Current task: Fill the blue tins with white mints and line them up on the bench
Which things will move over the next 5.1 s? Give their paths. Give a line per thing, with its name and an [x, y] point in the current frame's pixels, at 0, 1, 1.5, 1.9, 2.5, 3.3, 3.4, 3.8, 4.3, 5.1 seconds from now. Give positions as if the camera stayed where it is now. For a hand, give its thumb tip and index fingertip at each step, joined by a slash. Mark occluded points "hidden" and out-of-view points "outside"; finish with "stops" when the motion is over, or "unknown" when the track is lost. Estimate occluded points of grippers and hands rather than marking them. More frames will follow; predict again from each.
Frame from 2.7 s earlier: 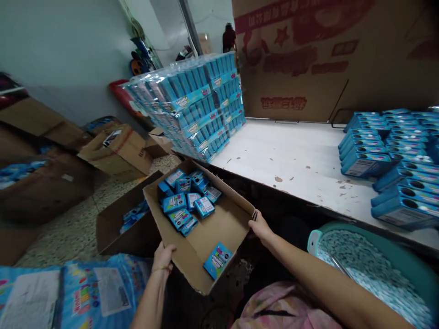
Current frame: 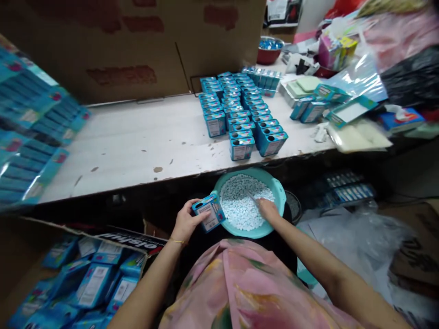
narrow metal scoop: [254, 200] [253, 194] [251, 191] [249, 192] [247, 214] [245, 195] [245, 195] [246, 198] [244, 223] [236, 203]
blue mint tin: [209, 212] [226, 194] [236, 198] [226, 196] [225, 193] [234, 200] [234, 200] [228, 198] [224, 199] [234, 202]
left hand: [209, 212]/[201, 201] [229, 199]/[225, 190] [235, 203]/[234, 194] [229, 201]/[225, 193] [228, 200]/[222, 191] [233, 205]/[234, 194] [233, 205]/[233, 194] [231, 202]/[228, 193] [227, 206]/[223, 193] [233, 208]/[235, 197]
right hand: [258, 206]/[256, 204] [263, 203]/[255, 203] [254, 196]/[251, 194] [260, 199]/[256, 199] [258, 216]/[252, 218] [251, 197]/[249, 200] [253, 197]/[251, 200] [259, 202]/[254, 201] [257, 215]/[253, 219] [258, 200]/[256, 206]

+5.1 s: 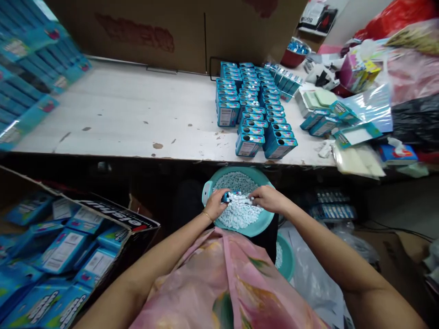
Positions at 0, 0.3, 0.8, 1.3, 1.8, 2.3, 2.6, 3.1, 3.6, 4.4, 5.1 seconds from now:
narrow metal scoop: [241, 198] [243, 198] [237, 199] [240, 208] [240, 200] [253, 191] [241, 199] [239, 210] [241, 199] [253, 203] [244, 200]
blue mint tin: [229, 196] [229, 198] [222, 193] [220, 191] [228, 196] [225, 194] [222, 193] [221, 191] [228, 197] [216, 185] [230, 179]
left hand: [227, 202]/[231, 192] [229, 202]/[232, 193] [225, 198]/[222, 188] [224, 196]/[220, 186] [227, 200]/[228, 189] [226, 200]/[225, 189] [225, 199]/[222, 189] [224, 198]/[221, 187] [227, 201]/[229, 191] [216, 191]/[218, 179] [231, 184]/[232, 173]
right hand: [256, 200]/[252, 206] [257, 199]/[250, 204] [246, 206]/[241, 204] [255, 214]/[245, 209] [254, 201]/[245, 204] [266, 198]/[257, 192] [249, 206]/[243, 204] [256, 214]/[244, 213] [254, 203]/[249, 209] [261, 209]/[254, 205] [254, 209]/[246, 204]

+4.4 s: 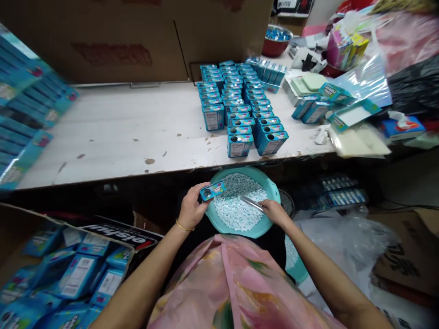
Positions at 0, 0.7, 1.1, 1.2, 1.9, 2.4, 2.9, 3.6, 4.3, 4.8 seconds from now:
narrow metal scoop: [252, 203] [244, 201] [243, 202] [243, 202] [241, 204] [241, 204] [240, 201] [243, 207] [248, 199] [244, 190]
blue mint tin: [213, 191] [225, 181] [234, 199] [236, 197] [252, 195] [242, 191] [211, 129] [216, 124] stops
blue mint tin: hidden hidden hidden hidden hidden hidden hidden [70, 275] [24, 273] [189, 230]
left hand: [211, 198]/[210, 185] [222, 190]/[222, 178] [234, 206]/[229, 188] [218, 194]/[220, 188] [213, 200]/[215, 200] [234, 207]/[232, 185] [208, 135]/[205, 125] [103, 269]/[94, 266] [30, 290]/[6, 279] [183, 228]/[182, 219]
right hand: [263, 207]/[255, 204] [255, 208]/[248, 204] [237, 206]/[237, 188] [242, 203]/[240, 190] [261, 201]/[256, 191] [244, 198]/[244, 183] [253, 204]/[249, 199] [254, 212]/[256, 215] [253, 205]/[254, 203] [257, 198]/[254, 197]

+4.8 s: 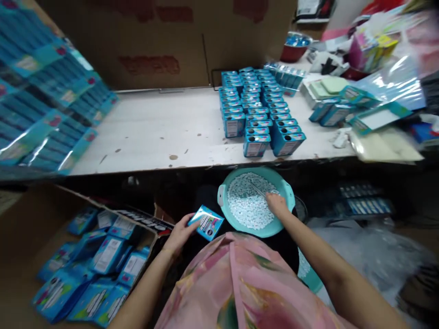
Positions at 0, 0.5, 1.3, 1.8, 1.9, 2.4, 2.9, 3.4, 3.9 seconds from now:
narrow metal scoop: [258, 189] [251, 211] [263, 193] [261, 192] [262, 193] [260, 193] [251, 211] [256, 196] [265, 189]
blue mint tin: [206, 222] [215, 218] [243, 192] [246, 195] [246, 195] [235, 190] [231, 189] [241, 194] [237, 191]
left hand: [200, 219]/[199, 211] [208, 230]/[227, 211] [245, 200]/[246, 186] [245, 202]/[248, 189] [244, 201]/[247, 189] [237, 197]/[234, 185] [234, 196]/[230, 184] [240, 201]/[242, 189] [237, 198]/[236, 187]
right hand: [270, 198]/[267, 198] [258, 217]/[252, 217] [280, 198]/[273, 199] [270, 190]/[264, 191] [272, 191]/[266, 193] [272, 198]/[267, 197] [266, 213]/[259, 212] [268, 197]/[262, 199] [276, 195]/[269, 194]

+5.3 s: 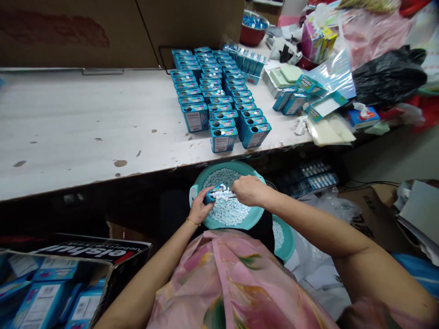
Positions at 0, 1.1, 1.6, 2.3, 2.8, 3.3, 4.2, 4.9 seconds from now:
narrow metal scoop: [226, 195] [226, 214] [228, 198] [230, 196] [233, 203] [233, 199] [241, 201] [235, 195]
blue mint tin: [214, 194] [210, 193] [213, 196] [210, 195] [208, 193] [214, 195] [194, 166] [197, 129]
left hand: [213, 201]/[214, 188] [212, 201]/[208, 189] [214, 203]/[214, 190] [211, 203]/[209, 191] [209, 201]/[206, 189] [210, 204]/[213, 189] [198, 175]/[190, 159] outside
right hand: [240, 193]/[236, 192] [238, 213]/[231, 212] [242, 198]/[238, 203] [242, 201]/[236, 200] [247, 206]/[240, 203] [247, 201]/[240, 206] [254, 202]/[246, 203] [244, 198]/[238, 196]

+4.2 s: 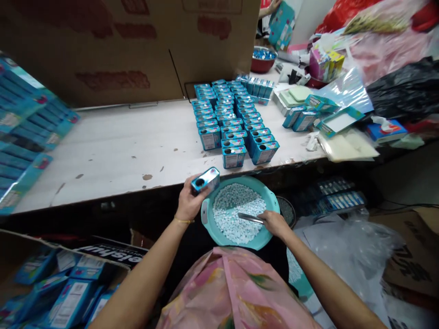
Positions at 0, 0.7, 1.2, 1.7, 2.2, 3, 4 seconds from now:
narrow metal scoop: [250, 218] [246, 210] [240, 232] [237, 220] [244, 207] [237, 199] [240, 212]
blue mint tin: [205, 181] [210, 148] stops
blue mint tin: hidden [100, 314] [94, 320] [123, 259] [207, 215] [223, 213] [212, 209]
left hand: [208, 189]/[202, 175] [59, 233]/[31, 234] [106, 308]/[104, 291] [118, 237]/[135, 230] [200, 207]/[205, 206] [213, 209]/[213, 202] [211, 216]/[207, 205]
right hand: [264, 219]/[256, 220] [254, 214]/[249, 211] [247, 229]/[239, 229] [247, 226]/[240, 223] [259, 216]/[248, 213] [245, 195]/[239, 195] [247, 218]/[242, 217]

